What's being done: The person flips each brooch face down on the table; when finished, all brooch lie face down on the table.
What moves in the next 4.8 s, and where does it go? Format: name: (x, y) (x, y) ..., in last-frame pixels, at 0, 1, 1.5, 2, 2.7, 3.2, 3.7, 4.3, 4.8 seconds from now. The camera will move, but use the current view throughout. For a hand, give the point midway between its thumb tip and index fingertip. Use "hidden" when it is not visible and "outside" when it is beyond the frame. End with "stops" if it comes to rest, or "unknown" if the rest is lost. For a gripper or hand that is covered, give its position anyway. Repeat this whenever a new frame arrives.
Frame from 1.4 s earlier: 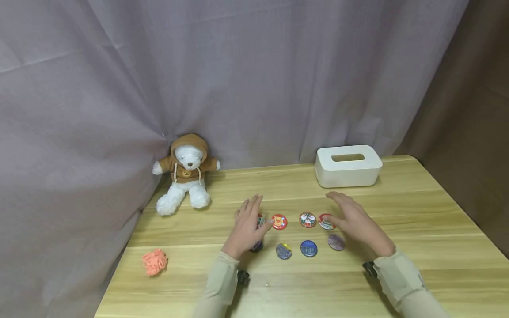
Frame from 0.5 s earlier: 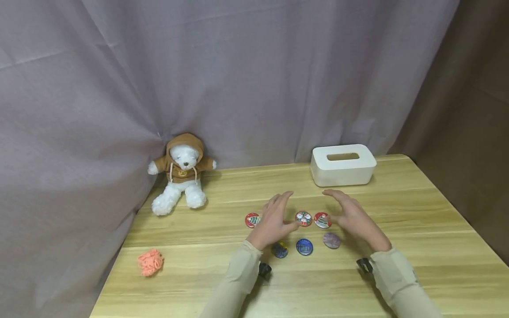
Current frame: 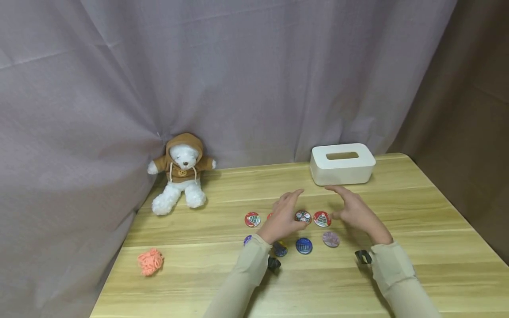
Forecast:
left hand: (314, 205) (323, 211) (327, 221) (325, 221) (324, 222) (325, 220) (323, 216) stops
right hand: (336, 201) (336, 209) (337, 216) (336, 218) (334, 221) (334, 220) stops

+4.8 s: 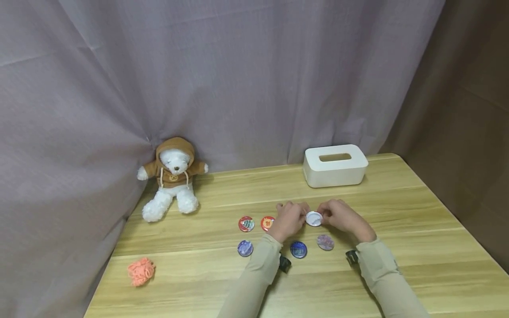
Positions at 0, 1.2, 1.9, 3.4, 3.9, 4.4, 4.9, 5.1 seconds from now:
left hand: (315, 216) (316, 220) (316, 222) (302, 221) (302, 223) (301, 224) (299, 222) (299, 220)
right hand: (327, 218) (327, 219) (327, 221) (310, 218) stops

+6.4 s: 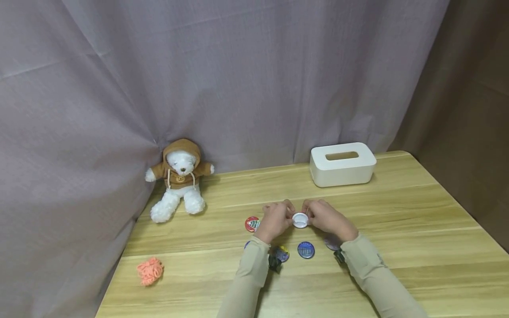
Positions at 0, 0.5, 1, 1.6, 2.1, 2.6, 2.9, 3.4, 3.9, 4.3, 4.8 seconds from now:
left hand: (303, 215) (302, 218) (304, 220) (304, 222) (303, 221) (298, 212) (295, 211) (285, 213) (282, 218) (280, 222) (279, 226)
right hand: (313, 217) (312, 218) (312, 220) (311, 222) (311, 222) (309, 209) (303, 209) (290, 212) (287, 217) (289, 222) (291, 223)

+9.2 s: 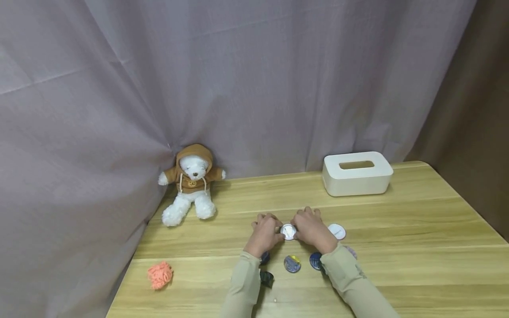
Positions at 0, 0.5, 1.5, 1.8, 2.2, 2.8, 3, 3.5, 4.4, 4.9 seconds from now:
left hand: (292, 232) (291, 230) (274, 213) (270, 215) (267, 223) (267, 232) (267, 232) (267, 234) (267, 226) (267, 223)
right hand: (302, 234) (302, 232) (284, 216) (277, 218) (275, 224) (278, 233) (279, 234) (279, 234) (278, 228) (277, 227)

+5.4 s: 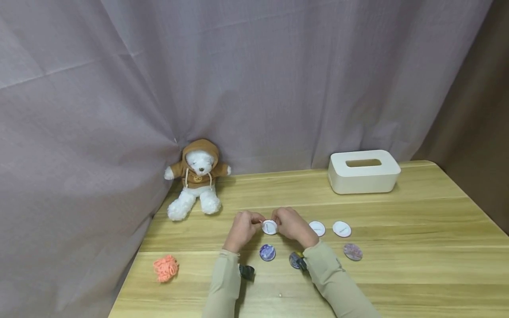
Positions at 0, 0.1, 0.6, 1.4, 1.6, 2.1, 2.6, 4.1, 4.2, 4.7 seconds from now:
left hand: (274, 223) (274, 223) (276, 227) (277, 227) (277, 228) (275, 225) (275, 222) (269, 252) stops
right hand: (285, 225) (285, 225) (284, 226) (285, 228) (285, 229) (284, 225) (277, 221) (282, 250) stops

